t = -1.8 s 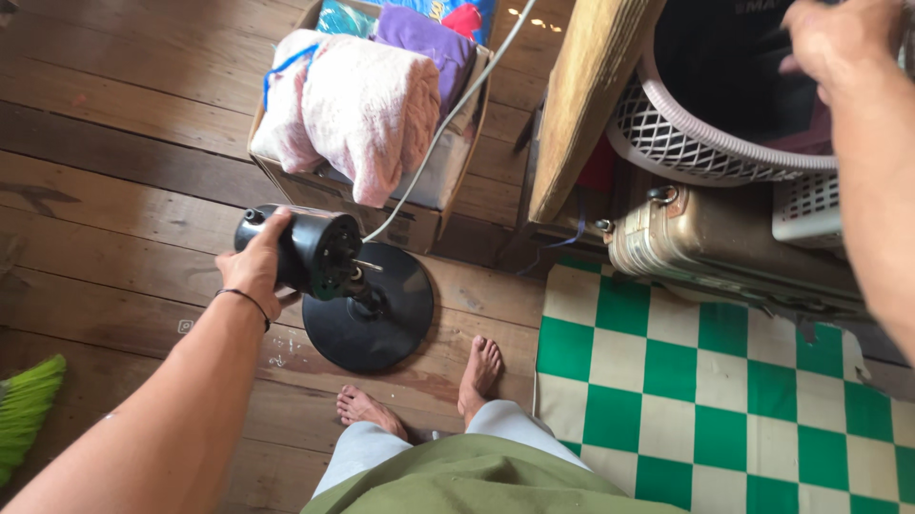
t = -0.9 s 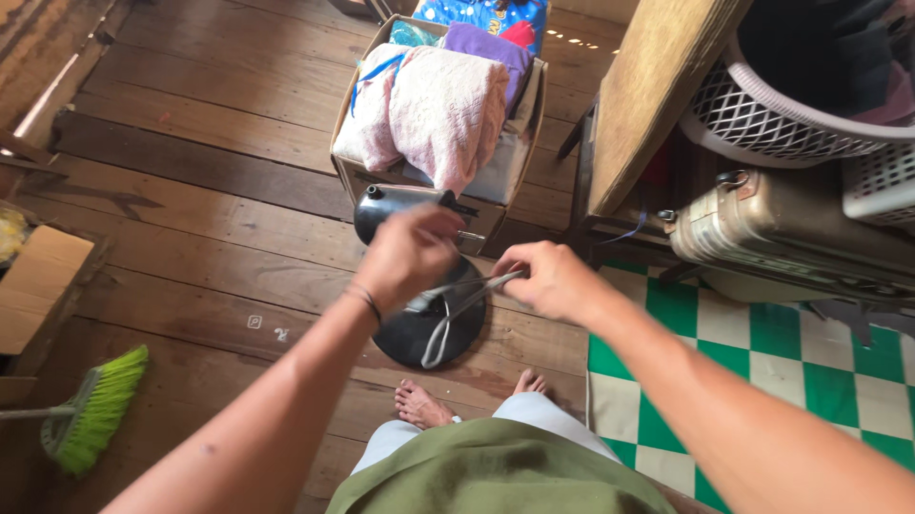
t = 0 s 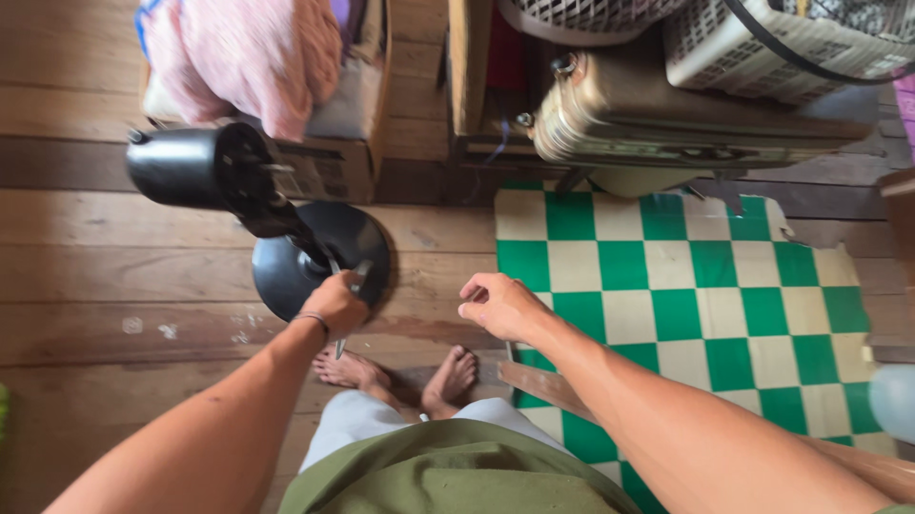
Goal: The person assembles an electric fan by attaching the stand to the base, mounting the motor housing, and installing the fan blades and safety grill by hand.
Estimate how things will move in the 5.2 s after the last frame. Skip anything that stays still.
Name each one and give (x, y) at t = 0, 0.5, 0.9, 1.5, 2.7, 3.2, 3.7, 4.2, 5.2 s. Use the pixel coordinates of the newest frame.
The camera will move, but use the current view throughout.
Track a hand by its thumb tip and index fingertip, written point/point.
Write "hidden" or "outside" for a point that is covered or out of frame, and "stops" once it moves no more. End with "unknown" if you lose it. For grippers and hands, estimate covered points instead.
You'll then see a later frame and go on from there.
black fan stand with motor housing: (265, 214) (265, 214) (265, 214) (278, 215) (267, 194) (242, 194) (257, 139) (332, 125) (332, 125)
white power cord: (343, 293) (383, 314) stops
black T-shirt with red and white print: outside outside outside outside outside outside outside outside (263, 158)
left hand: (358, 304)/(358, 282) (374, 315)/(365, 289) (382, 302)/(373, 285) (252, 211)/(218, 148) (274, 221)/(235, 132) (261, 180)/(215, 124) (361, 114)/(343, 99) (377, 61)/(402, 67) (226, 162)/(166, 139)
right hand: (464, 309)/(468, 295) (491, 302)/(491, 296) (461, 280)/(460, 275) (325, 197)/(330, 180) (297, 163)/(301, 174) (461, 56)/(461, 64) outside (475, 59)/(440, 44) (288, 118)/(287, 71)

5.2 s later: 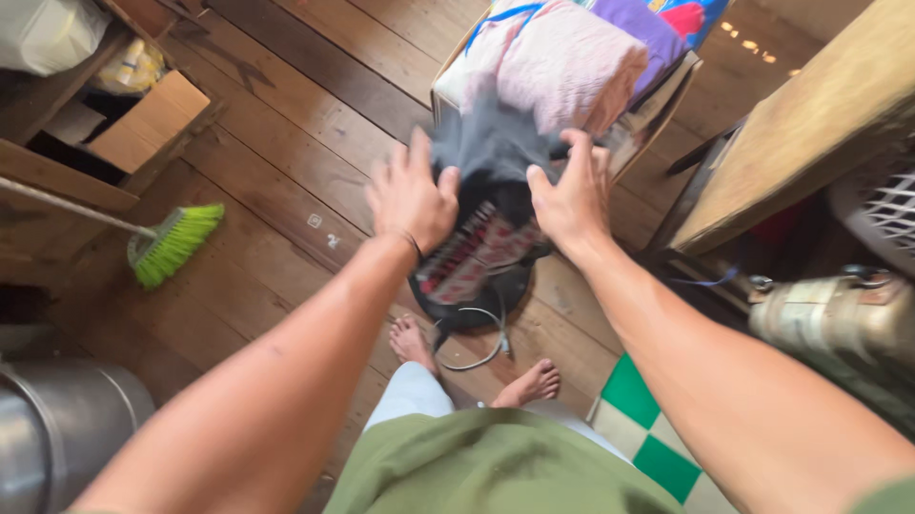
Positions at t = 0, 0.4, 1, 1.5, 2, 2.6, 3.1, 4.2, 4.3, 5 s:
black fan stand with motor housing: (479, 307) (411, 275) (420, 276) (469, 253) (455, 253) (429, 264) (473, 237) (461, 228) (463, 225) (548, 255)
black T-shirt with red and white print: (486, 200) (456, 215) (565, 213) (681, 245) (522, 204) (491, 254) (558, 225) (602, 343) (613, 341) (801, 247)
left hand: (450, 176)/(420, 134) (437, 168)/(398, 151) (419, 146)/(413, 137) (496, 158)/(496, 144) (484, 169)/(489, 150) (488, 162)/(490, 144) (487, 164)/(489, 148) (471, 157)/(471, 139) (472, 159)/(472, 140) (747, 276)/(772, 207)
right hand: (524, 170)/(551, 131) (444, 199)/(484, 147) (758, 225)/(731, 216) (843, 151)/(867, 169) (504, 228)/(499, 219) (513, 195)/(501, 209) (568, 209)/(558, 205) (591, 321)/(616, 322) (603, 329)/(620, 336) (863, 255)/(833, 253)

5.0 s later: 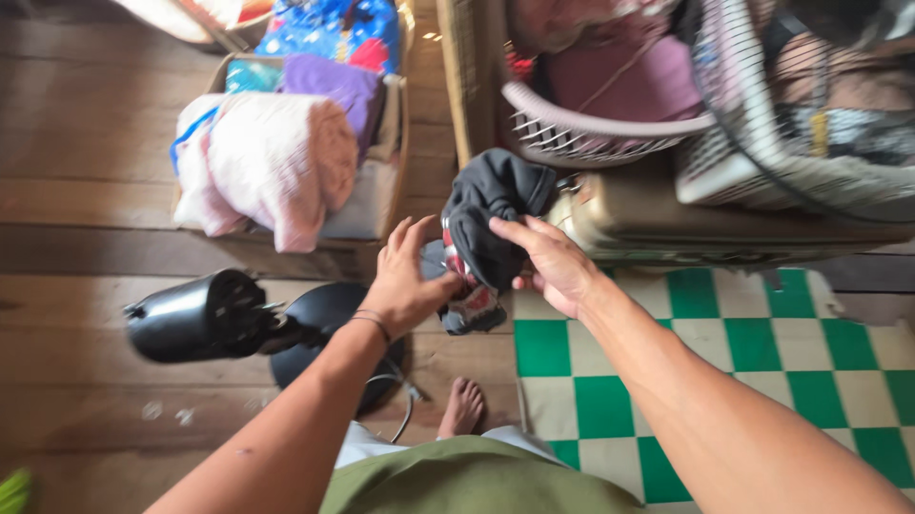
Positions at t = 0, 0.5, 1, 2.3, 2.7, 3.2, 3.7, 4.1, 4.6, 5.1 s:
black T-shirt with red and white print: (486, 228) (563, 142) outside outside stops
dark three-blade fan propeller: (844, 17) (844, 17) (844, 17) outside outside outside stops
round black wire fan grille: (815, 114) (815, 114) (815, 114) (815, 114) (815, 114) (815, 114) (815, 114) (804, 52) (823, 64) (646, 74)
black plastic locking ring nut: hidden outside outside outside outside outside outside (879, 185) (773, 252) (718, 238)
left hand: (455, 279)/(437, 217) (559, 140)/(559, 135) outside outside outside outside outside outside/(675, 2) outside (408, 92)/(427, 122)
right hand: (502, 223)/(495, 227) (635, 54)/(605, 66) outside outside outside outside outside outside/(889, 156) (852, 233)/(798, 225) (786, 163)/(737, 210)

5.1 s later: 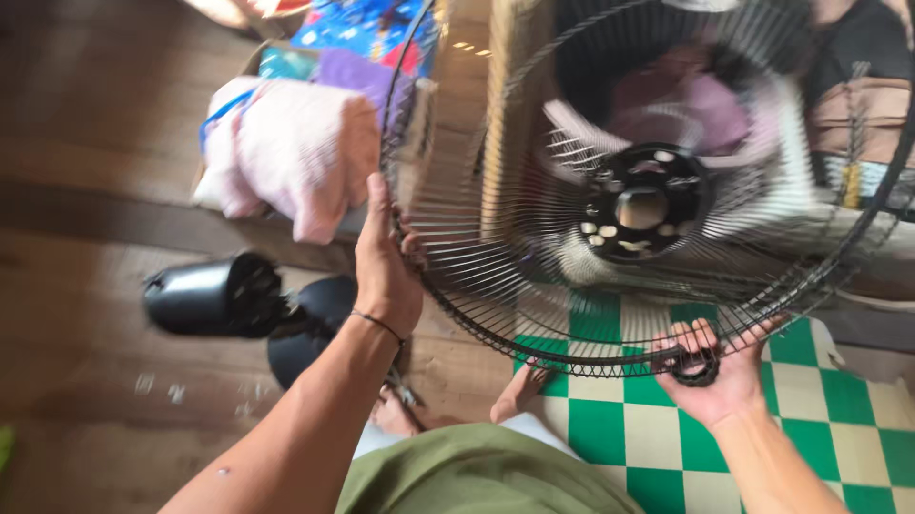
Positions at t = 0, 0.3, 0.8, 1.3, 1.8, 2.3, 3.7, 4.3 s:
black fan stand with motor housing: (272, 311) (272, 311) (272, 311) (272, 311) (272, 311) (272, 311) (272, 311) (236, 338)
round black wire fan grille: (643, 178) (397, 228) (172, 354) (355, 398) (272, 414) (170, 479) (229, 361) (232, 343)
black plastic locking ring nut: (695, 366) (659, 371) hidden hidden hidden hidden (335, 346) hidden
left hand: (374, 185)/(394, 213) (256, 260)/(314, 285) (289, 314)/(326, 325) (294, 417)/(308, 356) (333, 494)/(256, 437) outside/(225, 470) outside/(229, 449) (140, 326)/(143, 310)
right hand: (778, 304)/(718, 346) (697, 291)/(655, 336) (341, 294)/(331, 298) (299, 320)/(304, 334) (199, 450)/(216, 438) outside/(178, 482) (281, 305)/(292, 321) (241, 316)/(249, 333)

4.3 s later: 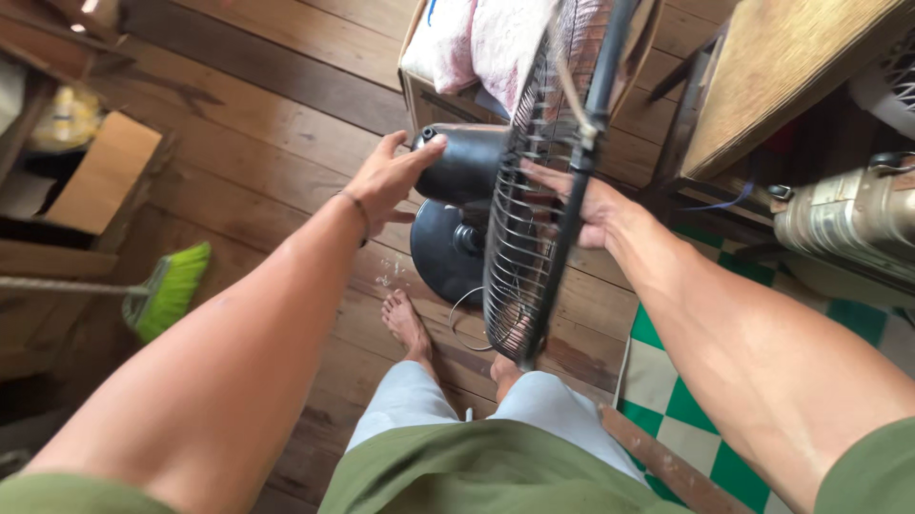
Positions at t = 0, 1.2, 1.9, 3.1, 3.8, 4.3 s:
black fan stand with motor housing: (469, 193) (474, 185) (526, 179) (526, 179) (499, 183) (499, 178)
round black wire fan grille: (550, 178) (585, 189) (542, 164) (559, 174) (566, 170) (566, 170)
black plastic locking ring nut: hidden hidden (593, 217) (564, 201) (569, 192) (556, 187)
left hand: (444, 145)/(409, 140) (483, 160)/(449, 140) (519, 27)/(506, 65) (544, 62)/(530, 88) (481, 183)/(471, 135) (479, 187)/(470, 134)
right hand: (527, 161)/(520, 182) (541, 183)/(534, 168) (590, 176)/(586, 177) (548, 185)/(544, 177) (544, 196)/(548, 171) (541, 183)/(537, 182)

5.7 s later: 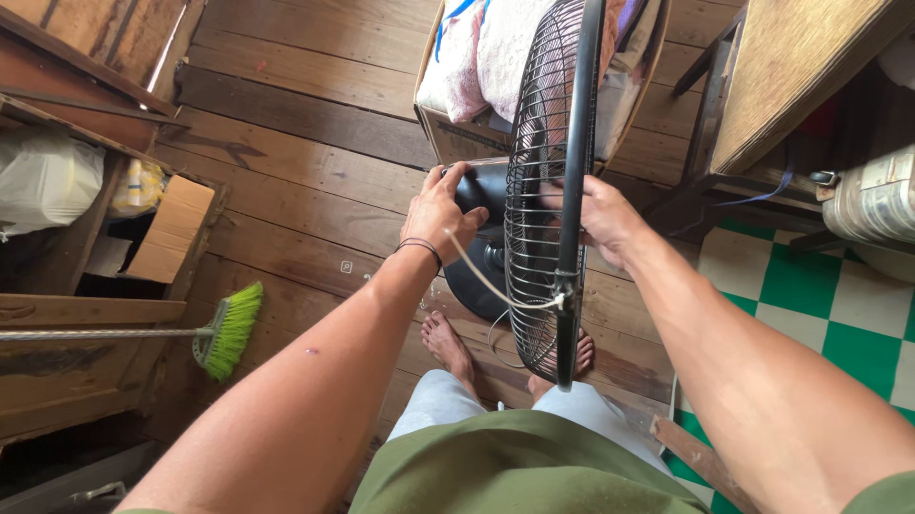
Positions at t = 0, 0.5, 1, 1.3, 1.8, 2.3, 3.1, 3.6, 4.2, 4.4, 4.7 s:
right hand: (553, 183)/(554, 192) (550, 185)/(547, 206) (547, 180)/(544, 207) (544, 194)/(543, 193) (548, 172)/(543, 207) (547, 186)/(544, 212) (536, 200)/(536, 192) (535, 200)/(533, 182) (530, 205)/(528, 189) (526, 210)/(532, 192) (539, 177)/(535, 204)

